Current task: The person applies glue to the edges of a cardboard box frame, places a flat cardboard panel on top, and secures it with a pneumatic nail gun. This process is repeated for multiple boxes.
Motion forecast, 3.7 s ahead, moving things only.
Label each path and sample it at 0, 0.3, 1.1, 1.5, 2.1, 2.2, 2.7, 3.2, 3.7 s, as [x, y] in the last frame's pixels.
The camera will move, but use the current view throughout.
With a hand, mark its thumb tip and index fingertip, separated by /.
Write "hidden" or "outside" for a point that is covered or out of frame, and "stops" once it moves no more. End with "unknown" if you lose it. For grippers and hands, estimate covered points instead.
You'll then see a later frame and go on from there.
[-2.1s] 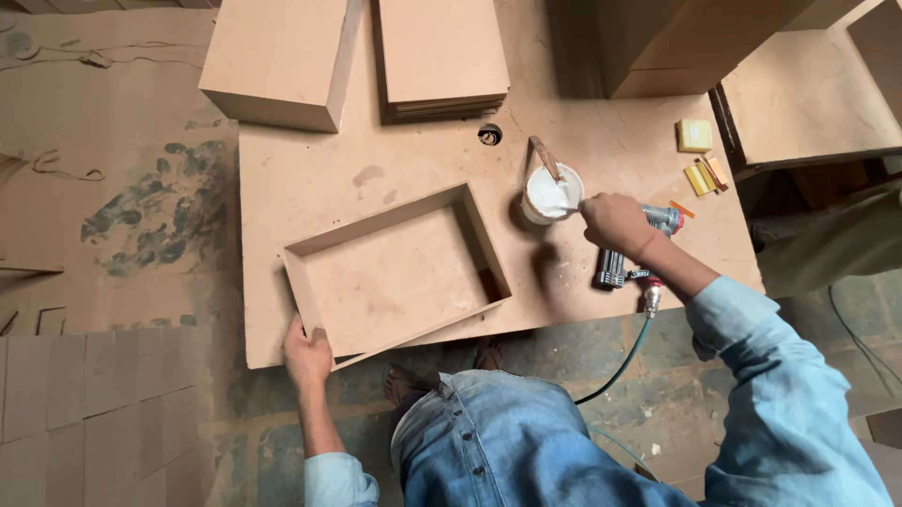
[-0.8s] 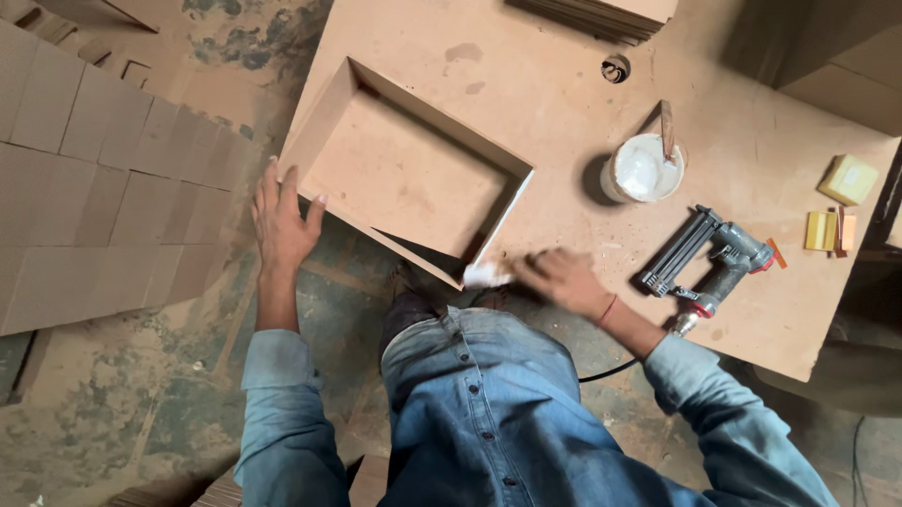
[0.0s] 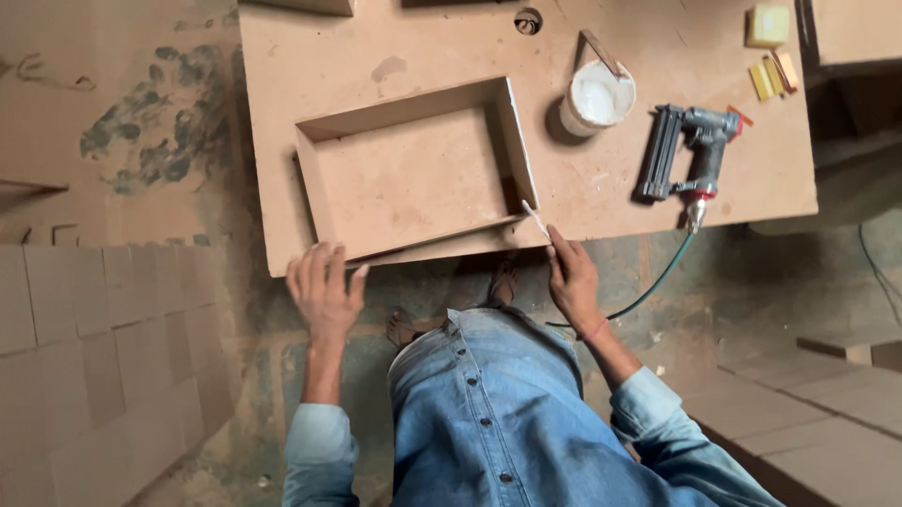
open cardboard box frame: [416, 172] [415, 171] [415, 171] [402, 152] [397, 157] [397, 157] [397, 157] [401, 161] [400, 173]
long glue spreader: [544, 232] [544, 226] [374, 283] [521, 289] [486, 266] [484, 264] [373, 307] [517, 271] [432, 261]
left hand: [365, 266]/[341, 247] [325, 291]/[308, 272] [310, 244]/[316, 197] [439, 272]/[422, 255] [318, 261]/[319, 251] [313, 261]/[313, 253] [332, 228]/[336, 195] [460, 234]/[448, 222] [321, 254]/[327, 244]
right hand: [551, 250]/[551, 229] [537, 261]/[538, 230] [393, 306]/[381, 274] [525, 287]/[513, 271] [490, 298]/[488, 261] [487, 292]/[488, 257] [391, 333]/[376, 302] [513, 291]/[512, 268] [444, 287]/[440, 256]

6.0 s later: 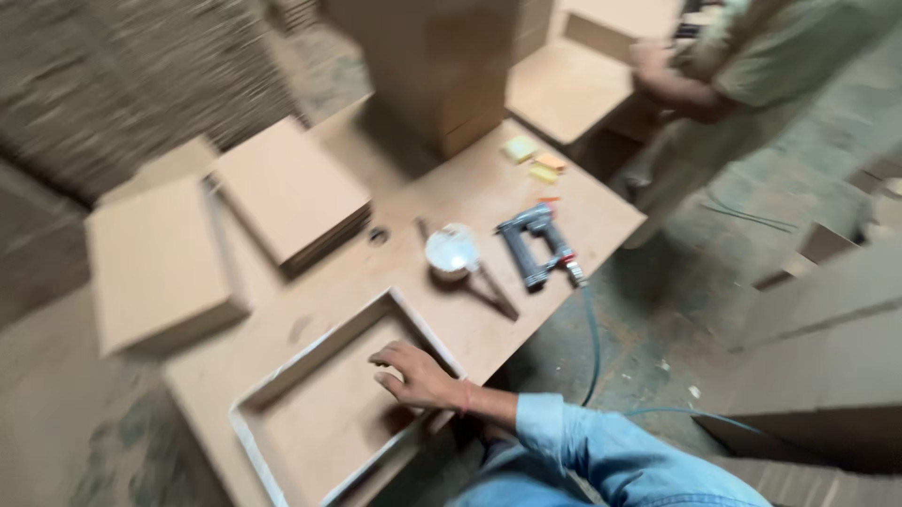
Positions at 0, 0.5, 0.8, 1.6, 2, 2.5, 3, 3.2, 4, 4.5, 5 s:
flat cardboard panel: [289, 190] [289, 190] [289, 190] [289, 190] [289, 190] [289, 190] [289, 190] [289, 190] [289, 190] [267, 186] [257, 198]
left hand: [338, 478]/[332, 472] outside outside outside outside outside outside outside outside outside outside
right hand: [381, 378]/[373, 362] outside outside outside outside [259, 477]/[313, 475] [469, 403]/[478, 357] [460, 456]/[450, 411] [364, 264]/[347, 238] [323, 230]/[314, 209] [288, 175]/[303, 174]

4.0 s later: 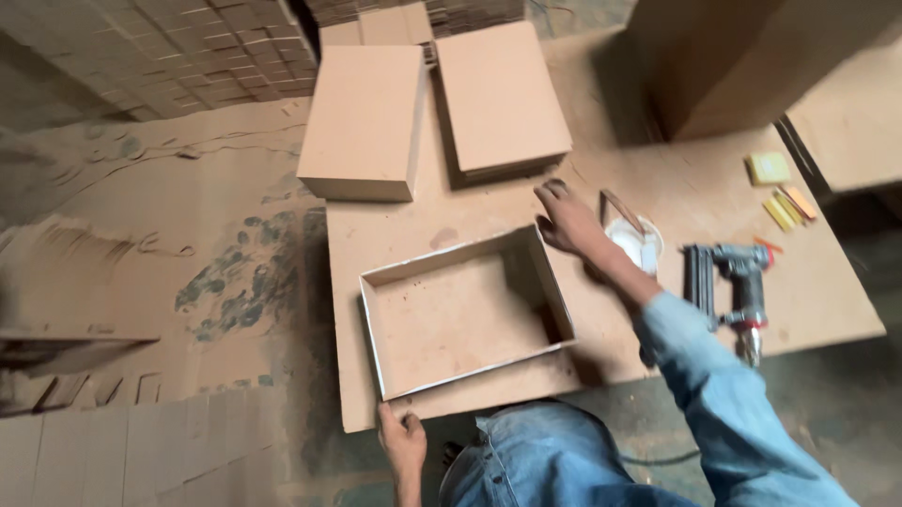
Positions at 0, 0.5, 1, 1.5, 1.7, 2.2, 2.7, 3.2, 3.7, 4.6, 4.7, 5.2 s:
open cardboard box frame: [467, 311] [467, 311] [467, 311] [467, 311] [467, 311] [470, 360] stops
flat cardboard panel: [500, 94] [497, 97] [499, 112] [441, 305] [447, 310] [459, 307] stops
gray and red pneumatic nail gun: [730, 286] [730, 286] [730, 286] [730, 286] [730, 286] [730, 286] [730, 286] [730, 286] [726, 276] [726, 338] [691, 352] [626, 361]
left hand: [409, 409]/[386, 393] [386, 443]/[356, 429] [371, 413]/[353, 392] [425, 405]/[349, 355] [429, 399]/[366, 352] [427, 387]/[376, 335] [407, 392]/[376, 367] [399, 388]/[376, 371] [393, 389]/[373, 377] [397, 391]/[378, 380] [401, 392]/[380, 378] [407, 391]/[387, 374]
right hand: [538, 216]/[537, 183] [516, 163]/[519, 138] [532, 99]/[546, 105] [560, 283]/[567, 279] [549, 290]/[557, 268] [540, 291]/[544, 271] [581, 333]/[582, 314] [577, 343]/[573, 327] [704, 299]/[710, 285] [719, 375]/[716, 353] [684, 393]/[678, 365] [616, 411]/[611, 375]

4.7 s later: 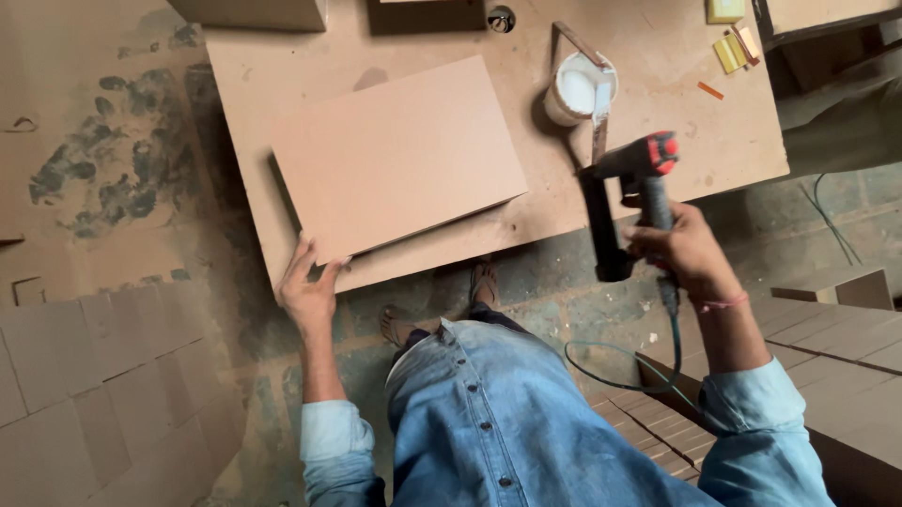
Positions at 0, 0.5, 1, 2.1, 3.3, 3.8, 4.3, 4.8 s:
open cardboard box frame: [416, 225] [412, 225] [406, 224] [388, 187] [375, 176] [404, 177] [388, 207] [393, 201]
flat cardboard panel: [397, 158] [399, 159] [396, 159] [395, 159] [381, 162] [399, 158] [382, 196] [389, 186]
gray and red pneumatic nail gun: [631, 197] [549, 213] [521, 223] [405, 260] [313, 296] [548, 200] [565, 241] [633, 187]
left hand: [339, 261]/[313, 248] [346, 259]/[321, 242] [349, 258]/[322, 241] [351, 253]/[330, 234] [323, 280]/[325, 238] [339, 204]/[312, 183] [316, 194]/[272, 176] [504, 158]/[467, 102]
right hand: [627, 231]/[623, 206] [565, 253]/[560, 220] [549, 266]/[547, 240] [466, 288]/[470, 272] [404, 308]/[409, 295] [562, 219]/[569, 208] [571, 278]/[562, 259] [614, 225]/[608, 209]

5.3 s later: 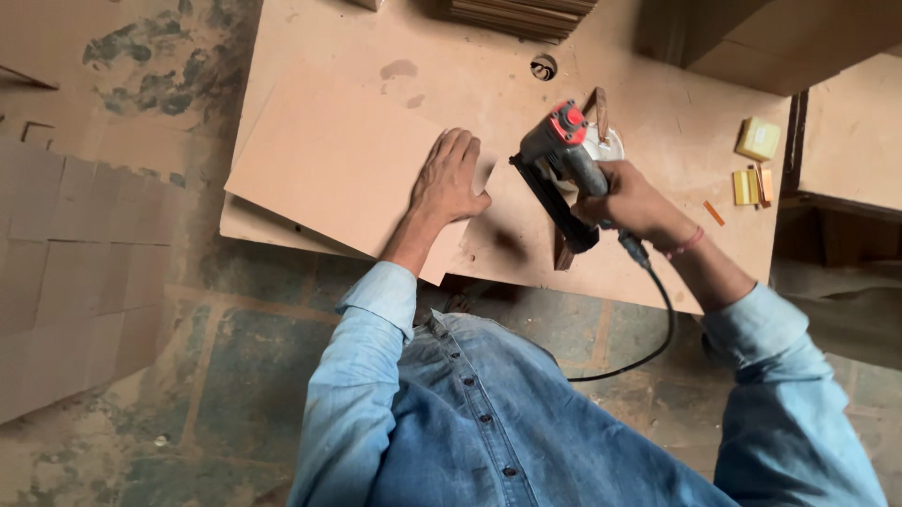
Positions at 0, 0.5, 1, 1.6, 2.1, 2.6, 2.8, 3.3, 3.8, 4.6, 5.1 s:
open cardboard box frame: [355, 190] [356, 189] [356, 189] [356, 190] [354, 195] [357, 198] [357, 199] [357, 195] [384, 192] [367, 171] [364, 169]
flat cardboard panel: [358, 172] [357, 171] [358, 169] [361, 169] [358, 170] [360, 174] [360, 175] [360, 173] [392, 180] [371, 157] [369, 152]
gray and red pneumatic nail gun: [564, 166] [541, 152] [543, 153] [527, 185] [506, 227] [488, 263] [488, 262] [510, 247] [533, 256] [589, 236] [555, 147]
left hand: [481, 194]/[474, 140] [480, 194]/[474, 143] [482, 188]/[474, 132] [460, 232]/[459, 210] [446, 265]/[437, 243] [453, 283]/[429, 252] [457, 282]/[429, 250] [453, 267]/[407, 238] [224, 221]/[184, 198] [476, 209]/[447, 157] [484, 197]/[472, 158]
right hand: [580, 211]/[581, 202] [565, 193]/[566, 181] [569, 196]/[569, 184] [557, 224]/[543, 205] [539, 266]/[524, 247] [528, 300]/[504, 279] [525, 299]/[504, 277] [539, 287]/[536, 273] [543, 302]/[540, 285] [601, 281]/[589, 250] [575, 190]/[577, 180]

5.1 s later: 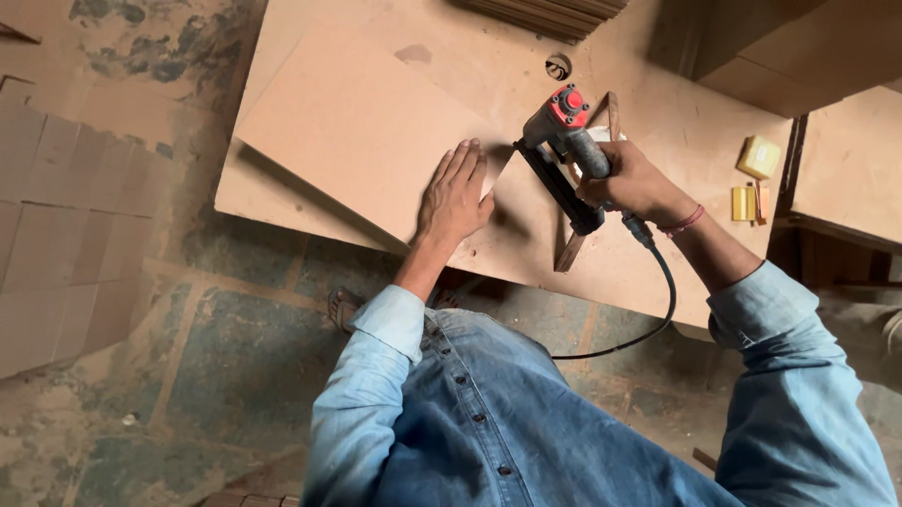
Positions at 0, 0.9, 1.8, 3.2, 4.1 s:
gray and red pneumatic nail gun: [567, 148] [545, 175] [523, 206] [489, 254] [494, 277]
left hand: [488, 193]/[480, 152] [469, 216]/[468, 188] [455, 247]/[444, 223] [448, 263]/[433, 230] [300, 173]/[261, 115]
right hand: [583, 193]/[585, 183] [570, 217]/[570, 207] [551, 245]/[528, 220] [523, 293]/[504, 272] [506, 321]/[507, 308]

